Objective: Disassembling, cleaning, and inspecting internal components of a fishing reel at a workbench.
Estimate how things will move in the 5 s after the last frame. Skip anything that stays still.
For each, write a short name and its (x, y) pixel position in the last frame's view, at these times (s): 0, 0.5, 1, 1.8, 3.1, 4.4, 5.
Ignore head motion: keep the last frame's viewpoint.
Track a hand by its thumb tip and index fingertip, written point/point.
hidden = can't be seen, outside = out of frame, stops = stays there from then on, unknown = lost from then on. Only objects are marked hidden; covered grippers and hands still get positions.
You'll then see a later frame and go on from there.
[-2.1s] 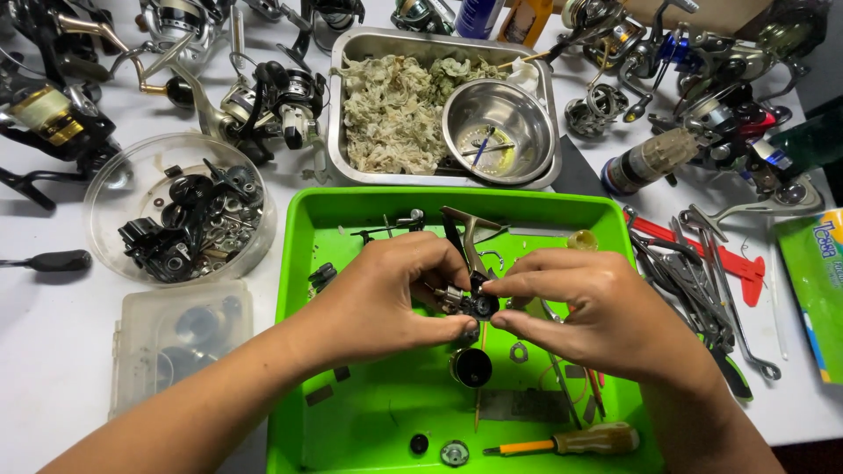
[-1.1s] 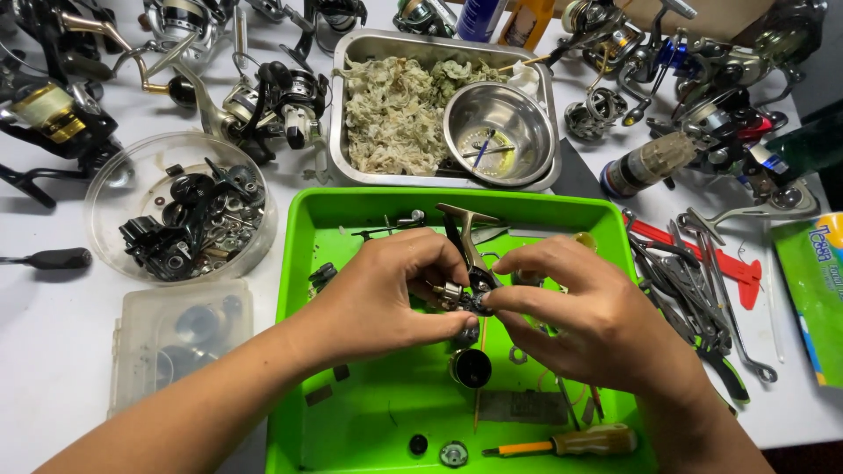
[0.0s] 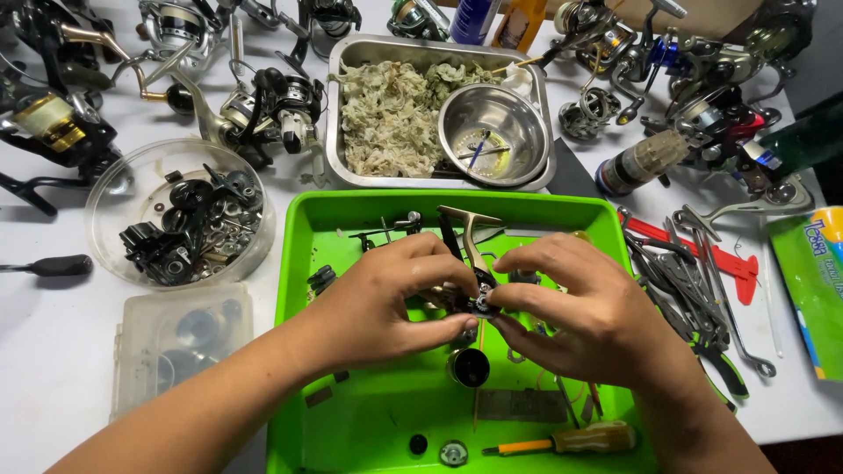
pink-handled brush: hidden hidden hidden hidden (607, 325) (739, 312) (620, 299)
left hand: (473, 322)/(476, 298) (475, 329)/(480, 310) (472, 324)/(478, 305) (462, 316)/(472, 275) (463, 310)/(461, 271) (473, 309)/(465, 277) (470, 304)/(466, 274)
right hand: (491, 314)/(494, 297) (493, 313)/(499, 311) (484, 317)/(492, 297) (493, 315)/(479, 306) (704, 226)/(764, 220) (668, 294)/(684, 281) (576, 289)/(579, 288)

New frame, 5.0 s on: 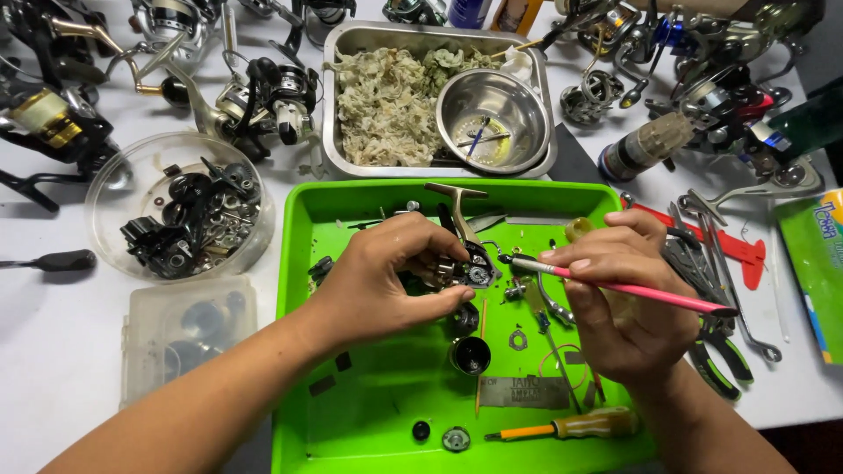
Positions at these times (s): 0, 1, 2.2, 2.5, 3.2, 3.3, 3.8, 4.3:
pink-handled brush: (616, 286) (568, 288) (563, 291) (557, 291) (549, 291) (555, 292) (555, 297) (572, 292)
left hand: (468, 292)/(464, 263) (470, 292)/(462, 267) (469, 292)/(463, 262) (469, 295)/(466, 244) (472, 297)/(468, 246) (471, 298)/(467, 247) (471, 300)/(462, 261) (471, 297)/(462, 264)
right hand: (573, 276)/(576, 275) (530, 285)/(531, 282) (523, 281)/(529, 279) (515, 284)/(520, 279) (511, 288)/(514, 280) (516, 286)/(522, 281) (515, 291)/(517, 284) (529, 279)/(531, 277)

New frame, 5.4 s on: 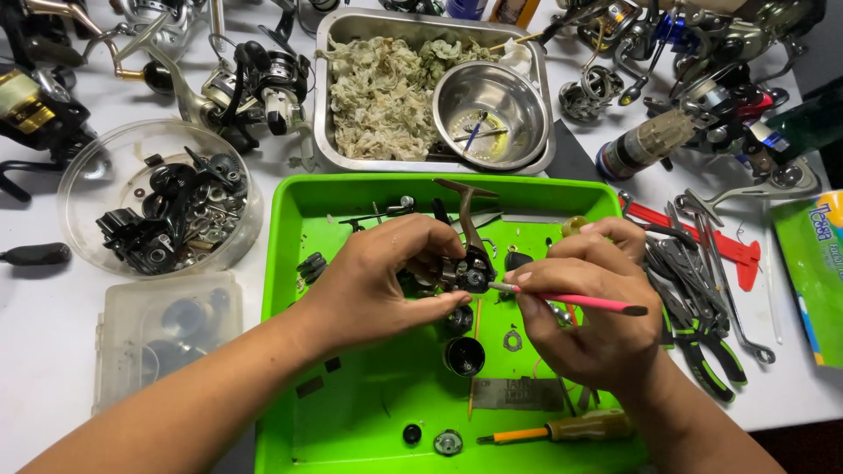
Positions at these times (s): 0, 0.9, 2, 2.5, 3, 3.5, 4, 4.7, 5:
pink-handled brush: (564, 298) (562, 278) (559, 289) (566, 282) (590, 281) (566, 281) (578, 283) (574, 279) (581, 281)
right hand: (520, 284)/(523, 282) (512, 272)/(521, 267) (512, 280)/(517, 277) (526, 274)/(529, 273) (546, 270)/(551, 261) (525, 274)/(527, 265) (535, 275)/(542, 267) (533, 271)/(535, 268) (540, 276)/(545, 272)

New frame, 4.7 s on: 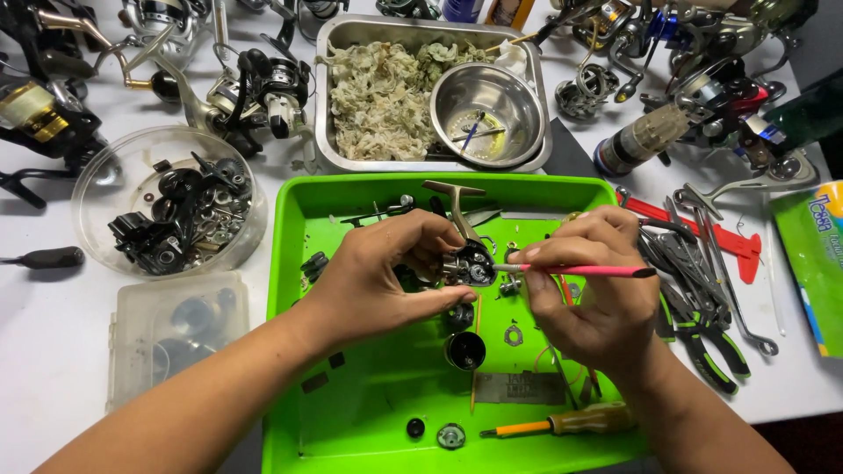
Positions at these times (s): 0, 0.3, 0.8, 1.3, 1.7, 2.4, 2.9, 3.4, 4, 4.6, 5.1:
pink-handled brush: (568, 270) (575, 271) (557, 285) (572, 271) (568, 232) (586, 306) (565, 309) (555, 320) (581, 304) (560, 313) (559, 310)
right hand: (528, 264)/(530, 260) (534, 268)/(540, 264) (522, 269)/(517, 269) (528, 268)/(539, 264) (533, 244)/(538, 231) (536, 281)/(545, 287) (526, 280)/(521, 286) (517, 296)/(514, 291) (538, 277)/(545, 280) (519, 286)/(521, 288) (517, 287)/(523, 286)

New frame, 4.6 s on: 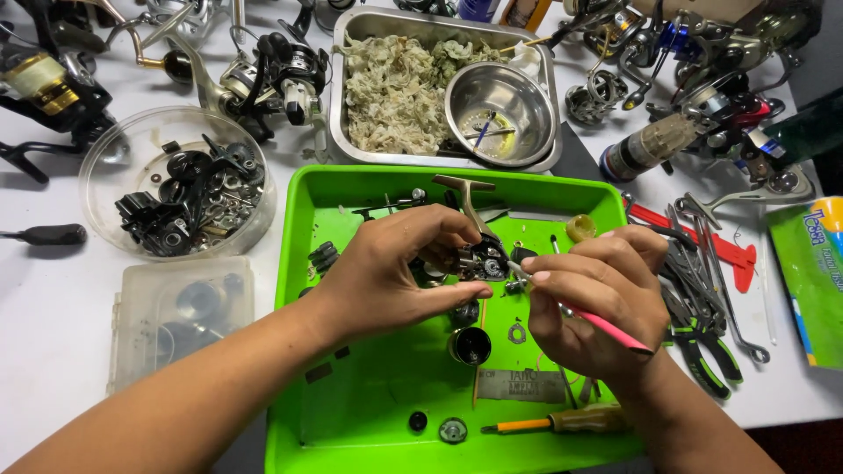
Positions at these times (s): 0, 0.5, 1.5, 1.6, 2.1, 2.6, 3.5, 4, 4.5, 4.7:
pink-handled brush: (577, 309) (576, 307) (592, 293) (626, 280) (602, 274) (588, 270) (590, 268) (598, 267) (622, 269) (617, 270)
right hand: (536, 282)/(539, 284) (534, 282)/(540, 282) (542, 269)/(552, 272) (575, 268)/(586, 258) (554, 271)/(568, 260) (542, 271)/(552, 260) (542, 266)/(549, 255) (549, 269)/(557, 252) (570, 264)/(584, 254) (568, 263)/(580, 250)

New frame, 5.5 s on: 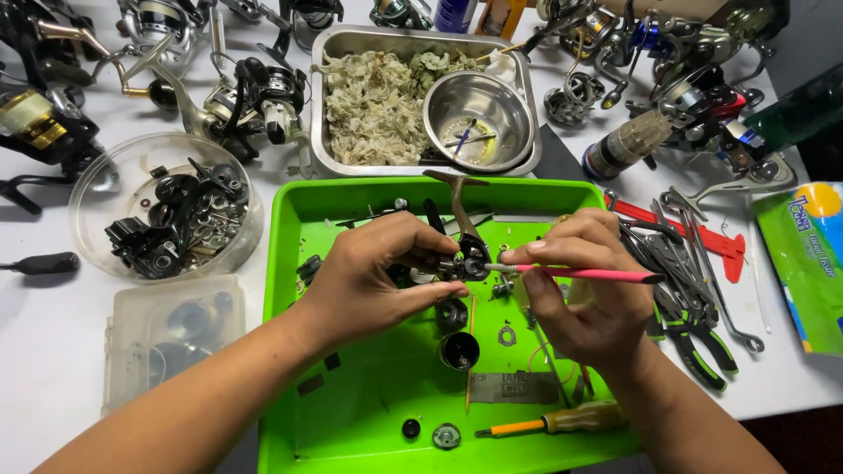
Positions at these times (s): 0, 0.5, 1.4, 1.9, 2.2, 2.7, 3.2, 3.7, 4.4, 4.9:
pink-handled brush: (569, 271) (567, 273) (569, 264) (549, 284) (554, 284) (547, 297) (541, 306) (548, 309) (542, 325) (593, 293)
right hand: (529, 265)/(535, 254) (523, 267)/(530, 253) (525, 263)/(535, 250) (501, 272)/(508, 262) (507, 268)/(515, 260) (502, 277)/(504, 274) (497, 287)/(496, 278) (508, 290)/(506, 280) (508, 298)/(491, 289) (551, 274)/(556, 272)

